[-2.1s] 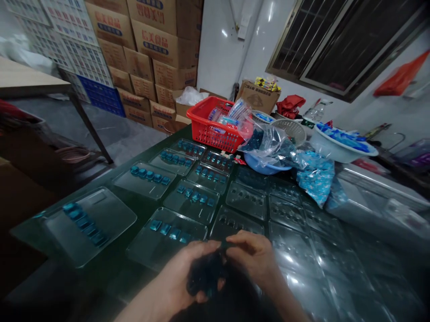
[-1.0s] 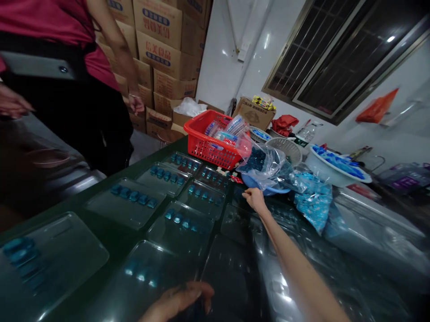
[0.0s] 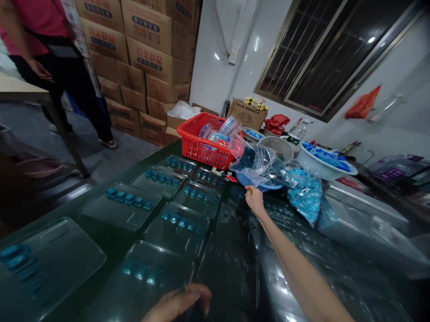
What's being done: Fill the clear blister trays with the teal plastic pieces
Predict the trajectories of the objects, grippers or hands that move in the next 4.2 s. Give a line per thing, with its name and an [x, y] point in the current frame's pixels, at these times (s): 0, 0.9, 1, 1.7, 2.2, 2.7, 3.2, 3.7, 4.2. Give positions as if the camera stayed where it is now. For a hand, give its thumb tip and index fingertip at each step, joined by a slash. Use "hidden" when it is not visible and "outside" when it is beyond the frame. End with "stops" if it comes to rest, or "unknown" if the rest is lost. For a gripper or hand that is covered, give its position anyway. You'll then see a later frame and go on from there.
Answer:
handful of teal plastic pieces: [193, 311] [196, 309] [196, 309] [197, 310] [199, 317] [198, 320] stops
left hand: [199, 287]/[208, 295] [202, 285]/[210, 293] [202, 285]/[210, 293] [204, 285]/[211, 295] [204, 292]/[213, 302] stops
right hand: [243, 190]/[244, 187] [240, 192]/[240, 189] [240, 192]/[240, 190] [240, 195]/[240, 193] [241, 192]/[242, 189] [239, 198]/[242, 198] stops

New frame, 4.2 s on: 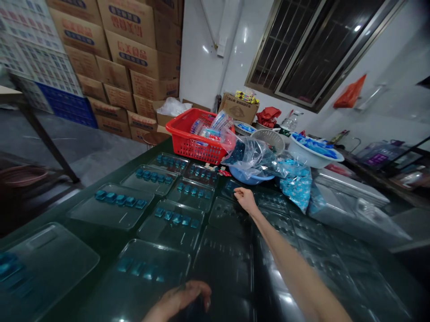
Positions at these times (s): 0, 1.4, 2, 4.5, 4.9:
handful of teal plastic pieces: [193, 309] [191, 310] [195, 311] hidden [154, 313]
right hand: [233, 193]/[233, 189] [236, 194]/[237, 191] [236, 196]/[237, 193] [243, 148]/[238, 150] [182, 295]/[166, 286]

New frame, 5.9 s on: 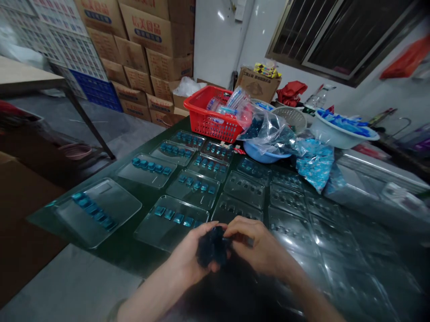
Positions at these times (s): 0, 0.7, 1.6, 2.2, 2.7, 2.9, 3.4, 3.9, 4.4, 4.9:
handful of teal plastic pieces: [212, 248] [219, 260] [223, 268] [225, 270] [225, 277] [225, 278] [220, 273] [221, 269] [225, 259] [212, 241]
teal plastic piece: hidden hidden [238, 246] [238, 249] [238, 253] [236, 252] [231, 246] [231, 241] [232, 236] [258, 165]
left hand: [217, 224]/[225, 227] [225, 232]/[228, 237] [233, 239]/[239, 253] [236, 243]/[238, 251] [236, 248]/[234, 247] [235, 249]/[234, 246] [231, 246]/[228, 242] [230, 243]/[232, 246] [238, 234]/[236, 242] [220, 222]/[225, 236]
right hand: [237, 241]/[225, 243] [241, 234]/[232, 232] [243, 244]/[241, 246] [243, 247]/[242, 252] [247, 252]/[245, 261] [247, 250]/[245, 258] [241, 244]/[237, 252] [243, 250]/[235, 240] [240, 241]/[236, 236] [258, 163]/[258, 162]

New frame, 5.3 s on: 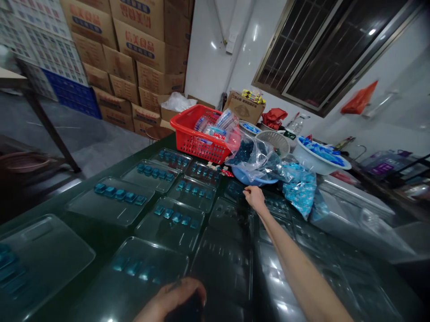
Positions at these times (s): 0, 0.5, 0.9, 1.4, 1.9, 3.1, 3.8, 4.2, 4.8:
handful of teal plastic pieces: [187, 309] [177, 309] outside outside outside outside outside [206, 313] [200, 308]
teal plastic piece: hidden hidden hidden hidden [219, 303] outside [227, 304] [253, 196] [248, 194]
left hand: [198, 275]/[204, 300] [182, 267]/[198, 270] [199, 285]/[210, 287] [211, 293]/[226, 319] [211, 303]/[213, 302] [219, 316]/[219, 321] [225, 300]/outside [221, 281]/[225, 316] [215, 278]/[217, 309]
right hand: [243, 191]/[245, 189] [232, 224]/[229, 212] [215, 318]/[203, 305] [228, 309]/[222, 319] [229, 305]/[225, 313] outside [234, 307]/[233, 301] [255, 195]/[254, 193] [249, 193]/[250, 192]

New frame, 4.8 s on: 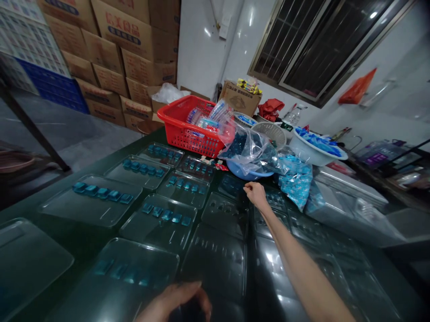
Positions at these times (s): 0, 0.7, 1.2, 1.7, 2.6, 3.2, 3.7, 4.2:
handful of teal plastic pieces: [188, 311] [178, 306] outside outside outside outside outside outside
teal plastic piece: hidden hidden hidden [218, 310] [238, 276] [227, 291] [225, 296] [219, 303]
left hand: [205, 278]/[207, 311] [184, 260]/[198, 269] [198, 274]/[213, 283] [211, 296]/[215, 301] outside outside/[220, 298] outside/[218, 293] [215, 321]/[218, 301]
right hand: [245, 187]/[246, 186] [218, 266]/[207, 253] [222, 304]/[213, 302] [226, 312]/[222, 312] [243, 273]/[242, 282] [231, 294]/[231, 289] [229, 295]/[229, 293] [222, 305]/[224, 302]

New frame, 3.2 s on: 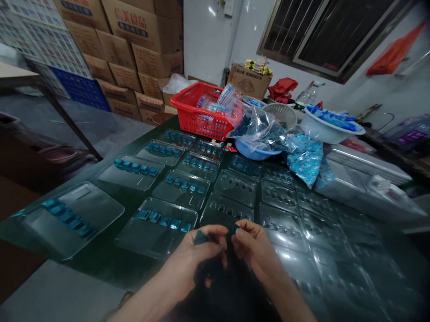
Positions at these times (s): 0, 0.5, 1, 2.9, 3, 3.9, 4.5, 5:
handful of teal plastic pieces: [209, 269] [210, 270] [212, 271] [198, 241] [197, 244] [200, 249] [202, 253] [198, 254]
teal plastic piece: [233, 230] [231, 232] [227, 236] [257, 169] [255, 169] hidden hidden hidden
left hand: [222, 245]/[227, 231] [222, 245]/[226, 229] [224, 243]/[227, 235] [209, 227]/[211, 224] [209, 225]/[212, 223] unknown
right hand: [236, 231]/[236, 229] [235, 232]/[235, 232] [229, 237]/[231, 238] [256, 168]/[258, 166] [256, 167]/[257, 166] [204, 246]/[204, 250] [216, 220]/[217, 225] [212, 217]/[211, 226]

